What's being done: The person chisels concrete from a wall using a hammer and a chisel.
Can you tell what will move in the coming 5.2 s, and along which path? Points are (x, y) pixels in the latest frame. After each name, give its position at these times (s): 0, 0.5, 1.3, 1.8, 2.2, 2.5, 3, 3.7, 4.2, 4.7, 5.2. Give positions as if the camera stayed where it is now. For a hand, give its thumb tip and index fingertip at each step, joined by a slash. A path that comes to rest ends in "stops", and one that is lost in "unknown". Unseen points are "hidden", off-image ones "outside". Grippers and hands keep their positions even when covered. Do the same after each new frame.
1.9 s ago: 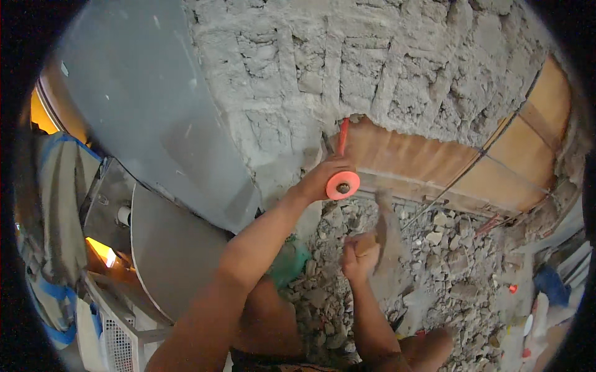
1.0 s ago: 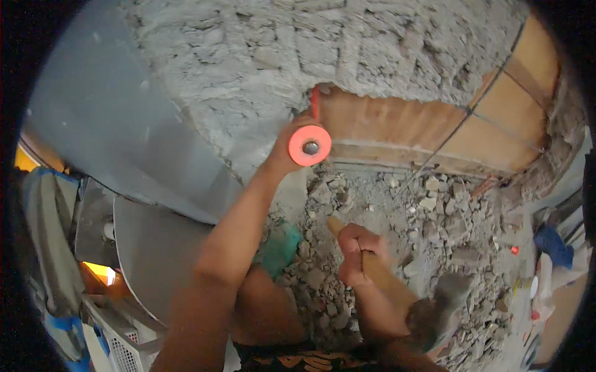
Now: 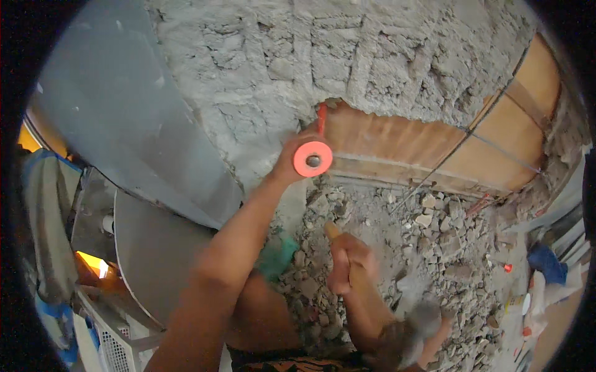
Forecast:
claw hammer with wooden handle: (386, 321) (391, 292) (405, 305) (414, 294) (359, 262) (310, 250) (290, 239) (303, 227) (331, 210) (362, 216) (379, 221)
steel chisel with orange hand guard: (311, 156) (328, 172) (323, 165) (334, 175) (317, 187) (290, 185) (275, 187) (256, 177) (298, 211) (322, 177) (320, 162)
left hand: (321, 167)/(321, 151) (337, 183)/(340, 168) (333, 174)/(337, 162) (344, 187)/(350, 173) (328, 192)/(334, 183) (303, 184)/(306, 179) (286, 192)/(288, 186) (257, 188)/(260, 183) (295, 223)/(305, 217) (324, 190)/(333, 179) (328, 176)/(333, 165)
right hand: (326, 245)/(328, 242) (339, 239)/(342, 243) (348, 247)/(353, 250) (354, 243)/(359, 250) (330, 241)/(337, 239) (312, 251)/(320, 243) (304, 250)/(311, 241) (316, 245)/(322, 241) (335, 235)/(339, 230) (344, 230)/(346, 230) (344, 229)/(345, 236)

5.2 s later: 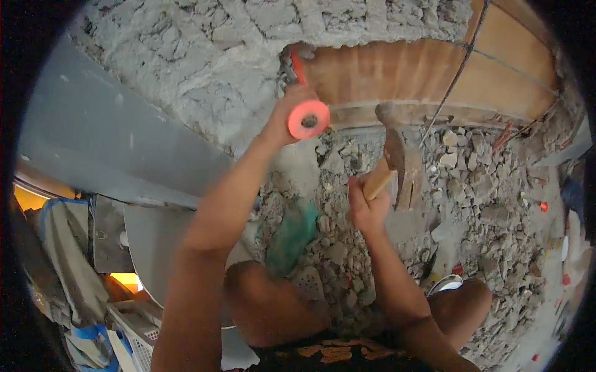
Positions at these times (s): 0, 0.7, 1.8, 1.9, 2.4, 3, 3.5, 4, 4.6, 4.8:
claw hammer with wooden handle: (391, 166) (391, 175) (405, 172) (412, 170) (355, 165) (431, 182) (362, 160) (331, 159) (436, 155) (442, 148)
steel chisel with orange hand guard: (305, 114) (324, 146) (326, 111) (329, 101) (295, 96) (322, 109) (327, 109) (305, 88) (347, 171) (342, 143)
left hand: (319, 127)/(321, 113) (336, 156)/(341, 138) (337, 113)/(341, 98) (339, 105)/(343, 88) (320, 110)/(318, 100) (331, 119)/(337, 105) (337, 115)/(343, 100) (327, 102)/(327, 87) (351, 179)/(361, 162) (348, 153)/(352, 139)
right hand: (353, 183)/(356, 191) (357, 185)/(360, 191) (360, 179)/(363, 184) (358, 183)/(362, 187) (336, 187)/(336, 192) (385, 183)/(386, 187) (339, 185)/(338, 188) (320, 191)/(320, 191) (426, 170)/(408, 174) (432, 165)/(410, 166)

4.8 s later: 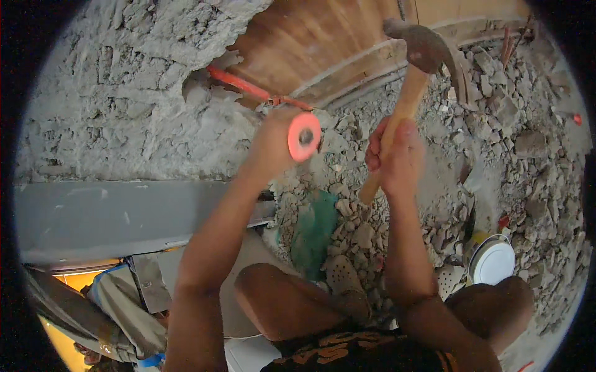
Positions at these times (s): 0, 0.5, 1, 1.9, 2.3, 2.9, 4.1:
claw hammer with wooden handle: (413, 91) (432, 83) (474, 113) (419, 98) (351, 130) (388, 116) (477, 139)
steel chisel with orange hand guard: (298, 135) (305, 80) (297, 80) (286, 80) (286, 79) (280, 92) (278, 90)
left hand: (309, 142)/(307, 126) (317, 83)/(310, 75) (309, 84)/(300, 75) (299, 81)/(290, 72) (298, 84)/(289, 74) (293, 96)/(287, 86) (288, 94)/(282, 85)
right hand: (406, 121)/(380, 132) (433, 110)/(385, 122) (461, 130)/(416, 125) (426, 124)/(388, 127) (356, 140)/(335, 160) (392, 138)/(361, 149) (476, 160)/(431, 142)

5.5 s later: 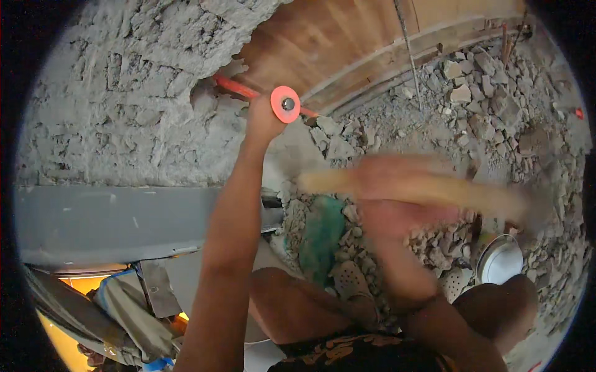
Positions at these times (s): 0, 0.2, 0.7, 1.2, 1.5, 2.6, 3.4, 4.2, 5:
claw hammer with wooden handle: (452, 193) (338, 150) (326, 161) (454, 205) (361, 161) (387, 188) (353, 197) (431, 182) (412, 208)
steel chisel with orange hand guard: (282, 105) (281, 112) (286, 109) (284, 108) (284, 140) (241, 242) (186, 258) (365, 203) (341, 245)
left hand: (294, 108)/(289, 99) (293, 111)/(289, 99) (293, 108)/(289, 100) (293, 109)/(290, 101) (292, 143)/(293, 129) (264, 249)/(258, 229) (233, 201)/(222, 193) (389, 221)/(397, 207) (332, 261)/(339, 247)
right hand: (433, 204)/(403, 157) (320, 180)/(324, 174) (327, 172)/(317, 188) (444, 200)/(398, 175) (347, 175)/(342, 186) (382, 195)/(387, 204) (321, 235)/(324, 225) (432, 201)/(440, 185) (426, 217)/(444, 200)

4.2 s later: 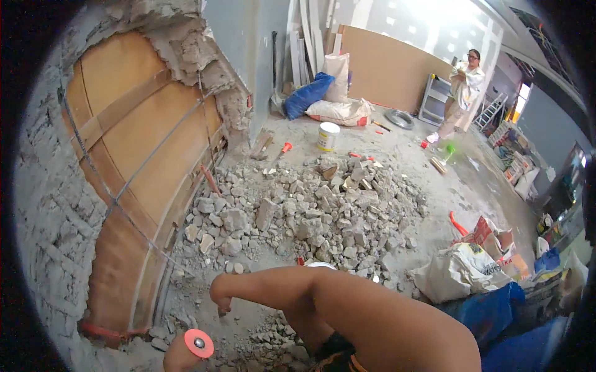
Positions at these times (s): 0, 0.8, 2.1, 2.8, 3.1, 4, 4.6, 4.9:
claw hammer with wooden handle: (223, 308) (232, 328) (234, 317) (244, 305) (234, 315) (228, 319) (236, 317) (235, 317)
steel chisel with orange hand guard: (197, 343) outside (215, 368) (221, 359) (211, 371) (201, 365) outside (213, 371)
left hand: (215, 340)/(210, 331) outside outside/(214, 370) (224, 370)/(223, 365) outside/(219, 360) (212, 351)/(210, 342) (215, 358)/(213, 350) (220, 360)/(218, 352)
right hand: (232, 315)/(230, 304) (239, 324)/(239, 307) (241, 313)/(239, 299) (249, 305)/(252, 290) (239, 313)/(240, 302) (230, 315)/(227, 307) (238, 313)/(236, 303) (236, 311)/(236, 302)

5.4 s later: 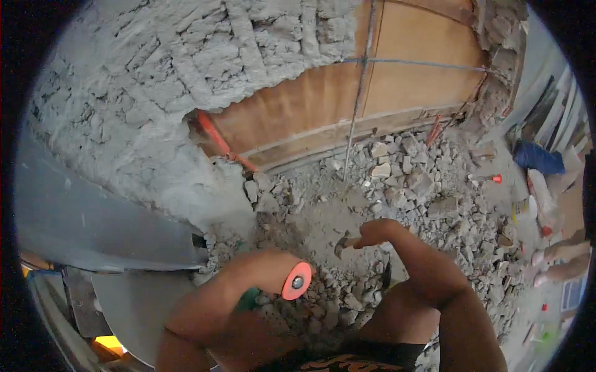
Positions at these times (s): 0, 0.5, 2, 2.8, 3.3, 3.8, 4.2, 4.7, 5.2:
claw hammer with wooden handle: (348, 243) (375, 239) (362, 228) (258, 221) (257, 242) (308, 213) (315, 189) (348, 179) (352, 212)
steel chisel with orange hand guard: (294, 280) (295, 294) (304, 296) (327, 327) (321, 333) (292, 285) (228, 200) stops
left hand: (294, 287)/(302, 278) (299, 302)/(310, 286) (294, 304)/(299, 297) (316, 334)/(318, 331) (304, 339)/(310, 332) (292, 284)/(290, 277) (250, 208)/(243, 186) (249, 206)/(238, 184) (249, 200)/(240, 181)
right hand: (359, 248)/(375, 241) (394, 250)/(401, 246) (386, 238)/(390, 233) (236, 177)/(238, 173) (234, 192)/(234, 187) (315, 228)/(320, 226) (305, 205)/(309, 212) (309, 196)/(313, 202) (290, 220)/(295, 224)

